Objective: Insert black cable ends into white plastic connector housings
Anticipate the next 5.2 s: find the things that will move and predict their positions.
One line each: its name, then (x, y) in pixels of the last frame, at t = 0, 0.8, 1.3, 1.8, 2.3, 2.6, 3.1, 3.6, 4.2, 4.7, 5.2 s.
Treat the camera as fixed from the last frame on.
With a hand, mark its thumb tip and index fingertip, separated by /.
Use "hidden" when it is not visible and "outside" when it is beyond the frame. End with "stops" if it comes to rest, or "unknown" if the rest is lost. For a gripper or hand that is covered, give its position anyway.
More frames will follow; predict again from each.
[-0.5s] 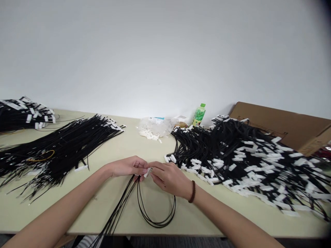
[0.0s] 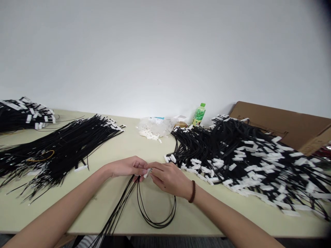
right hand: (153, 176)/(152, 176) (152, 178)/(151, 177) (152, 174)/(152, 174) (152, 174)/(151, 174) (152, 175)/(151, 174) (151, 176)/(152, 175) (151, 178)/(151, 177) (152, 175)/(152, 174) (155, 170)/(154, 171) stops

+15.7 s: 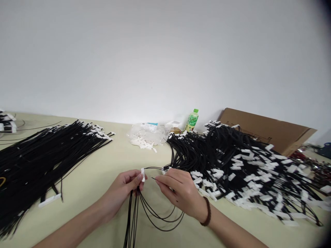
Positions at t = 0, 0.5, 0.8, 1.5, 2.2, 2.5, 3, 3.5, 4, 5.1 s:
right hand: (160, 184)/(156, 183) (160, 184)/(157, 183) (162, 184)/(158, 182) (163, 180)/(159, 180) (162, 180)/(157, 180) (163, 176)/(159, 177) (169, 168)/(166, 168) (169, 173)/(167, 176) (159, 176)/(157, 178) (163, 181)/(160, 181)

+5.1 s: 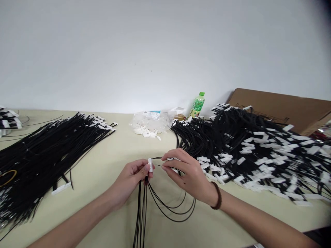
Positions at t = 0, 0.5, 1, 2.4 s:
white plastic connector housing: (151, 165) (152, 167) (154, 170) (141, 157)
looped bunch of black cables: (147, 192) (148, 193) (149, 196) (145, 184)
left hand: (152, 164)/(153, 173) (153, 166)/(153, 176) (156, 169)/(155, 178) (143, 155)/(145, 162)
right hand: (167, 168)/(164, 168) (168, 167)/(165, 167) (167, 167)/(165, 168) (157, 196)/(152, 197)

